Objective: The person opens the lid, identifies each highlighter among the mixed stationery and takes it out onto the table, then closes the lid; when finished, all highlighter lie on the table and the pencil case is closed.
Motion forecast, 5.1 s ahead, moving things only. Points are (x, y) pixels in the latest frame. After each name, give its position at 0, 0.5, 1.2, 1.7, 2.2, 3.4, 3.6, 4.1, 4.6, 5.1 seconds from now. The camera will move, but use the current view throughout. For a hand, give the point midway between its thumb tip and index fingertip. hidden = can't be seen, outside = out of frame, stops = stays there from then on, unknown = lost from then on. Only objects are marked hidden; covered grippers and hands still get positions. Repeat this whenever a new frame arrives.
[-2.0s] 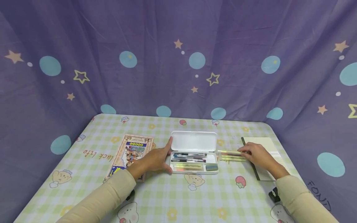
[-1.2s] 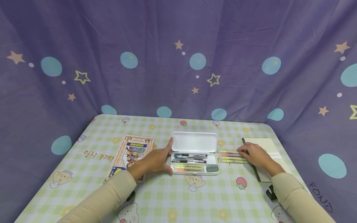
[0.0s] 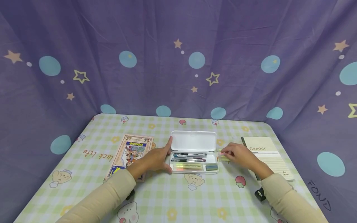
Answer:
right hand: (218, 154) (204, 160) (194, 168) (194, 170) stops

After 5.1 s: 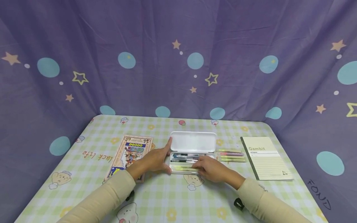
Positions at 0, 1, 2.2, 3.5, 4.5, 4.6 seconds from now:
yellow highlighter: (187, 169) (200, 159) (227, 150) (229, 149) (226, 150) (226, 150)
right hand: (190, 170) (206, 160) (231, 150) (232, 148) (221, 153) (220, 154)

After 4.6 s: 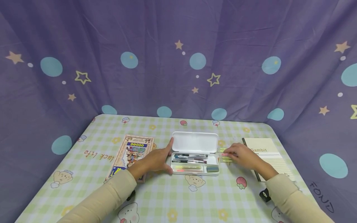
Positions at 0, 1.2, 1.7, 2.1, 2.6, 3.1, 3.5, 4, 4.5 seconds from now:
orange highlighter: (190, 170) (190, 170) (190, 170) (189, 170) (189, 170) (190, 170) (194, 167) (202, 162) (215, 156)
right hand: (221, 155) (195, 169) (193, 172) (193, 173) (193, 173) (194, 171) (197, 168) (207, 163) (218, 157)

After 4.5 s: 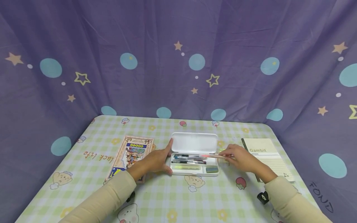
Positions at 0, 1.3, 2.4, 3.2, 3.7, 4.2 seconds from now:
orange highlighter: (215, 156) (232, 146) stops
right hand: (218, 158) (235, 147) (233, 148) (232, 148) (226, 151) (215, 155)

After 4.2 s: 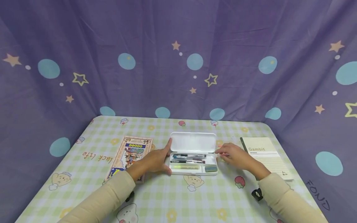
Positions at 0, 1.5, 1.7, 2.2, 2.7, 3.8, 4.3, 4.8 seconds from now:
yellow highlighter: (186, 167) (186, 167) (186, 167) (185, 168) (185, 171) (187, 170) (189, 168) (198, 161)
right hand: (214, 154) (191, 169) (191, 169) (191, 172) (191, 172) (191, 171) (192, 168) (203, 163)

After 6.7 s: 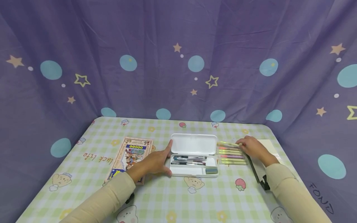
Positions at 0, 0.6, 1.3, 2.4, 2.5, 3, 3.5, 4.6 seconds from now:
white pencil case: (194, 156) (194, 156) (194, 156) (194, 156) (194, 156) (194, 156) (194, 157) (193, 164)
right hand: (234, 145) (232, 147) (231, 145) (211, 138) (211, 137) (211, 138) (211, 138) (212, 163)

